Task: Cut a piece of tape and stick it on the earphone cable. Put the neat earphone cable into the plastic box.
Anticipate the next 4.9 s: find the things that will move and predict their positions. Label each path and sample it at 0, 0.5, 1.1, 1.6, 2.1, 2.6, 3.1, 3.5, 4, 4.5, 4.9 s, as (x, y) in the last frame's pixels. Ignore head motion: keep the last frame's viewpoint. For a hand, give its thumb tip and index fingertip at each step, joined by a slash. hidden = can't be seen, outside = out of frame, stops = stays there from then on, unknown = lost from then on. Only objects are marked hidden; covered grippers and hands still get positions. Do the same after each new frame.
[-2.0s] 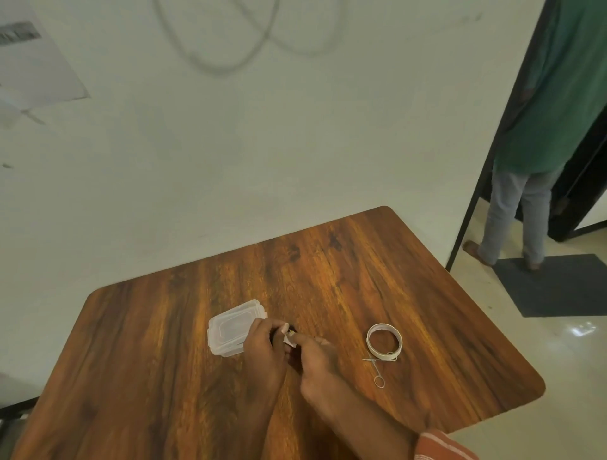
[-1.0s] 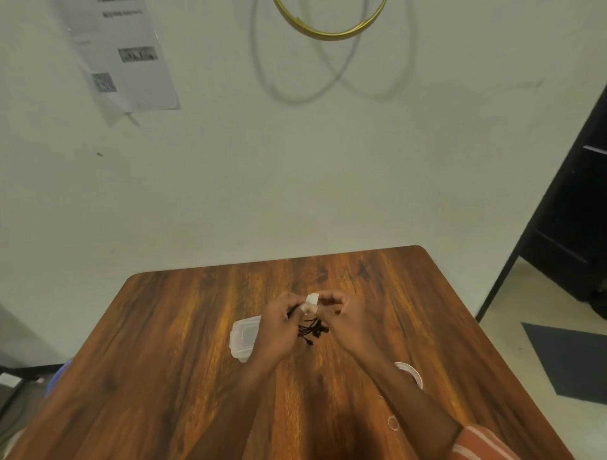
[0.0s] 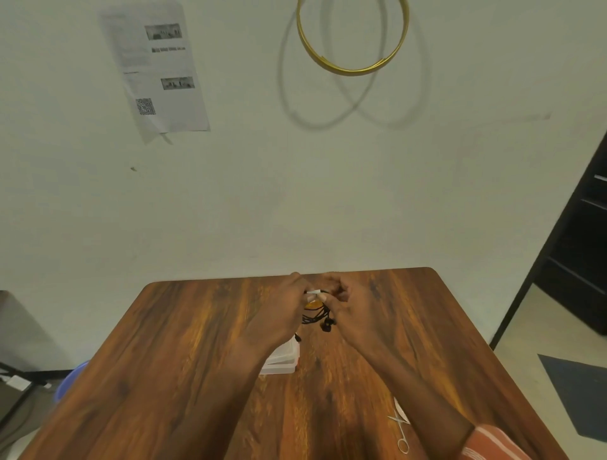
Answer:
black coiled earphones with tape: (316, 312) (309, 324) (301, 316) (285, 344) (318, 362) (325, 351) (326, 336) (310, 349) (303, 367) (314, 365) (314, 365)
clear plastic lid: (285, 354) (285, 354) (285, 354) (264, 338) (295, 352) (305, 354) (267, 352) (234, 369) (234, 368) (288, 338) (310, 354)
left hand: (313, 291)/(313, 300) (308, 307)/(313, 304) (257, 314)/(254, 312) (250, 351)/(246, 349) (276, 360)/(274, 360) (281, 362)/(282, 361) (237, 370)/(238, 368) (203, 394)/(203, 392) (208, 387)/(208, 387) (265, 349)/(267, 349) (286, 357)/(282, 360)
right hand: (321, 293)/(319, 284) (318, 305)/(316, 316) (309, 309)/(298, 309) (294, 337)/(286, 343) (330, 356)/(324, 362) (336, 340)/(332, 349) (335, 324)/(330, 327) (316, 335)/(313, 341) (317, 354)/(322, 351) (325, 323)/(320, 336) (337, 359)/(331, 359)

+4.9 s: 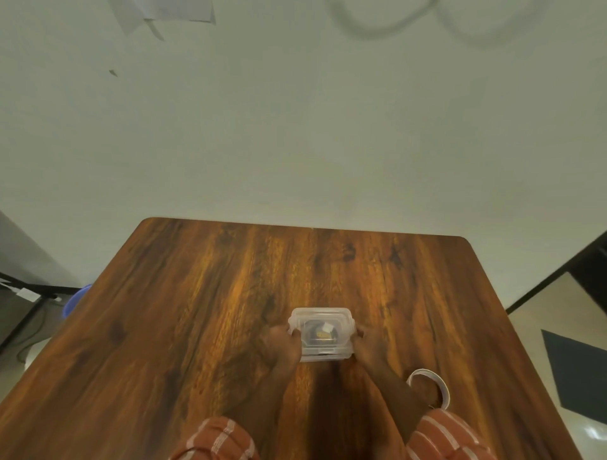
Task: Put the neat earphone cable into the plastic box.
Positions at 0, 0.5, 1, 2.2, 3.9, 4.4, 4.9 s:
white tape roll: (428, 391) (428, 391) (428, 391) (366, 316) (308, 330) stops
small metal scissors: (418, 449) (418, 449) (418, 449) (418, 449) hidden hidden (370, 350)
left hand: (294, 328)/(289, 328) (289, 339)/(287, 336) (293, 334)/(288, 331) (255, 344)/(257, 336) unknown
right hand: (350, 336)/(344, 335) (349, 347)/(349, 346) (348, 346)/(349, 338) (346, 338)/(347, 315) unknown

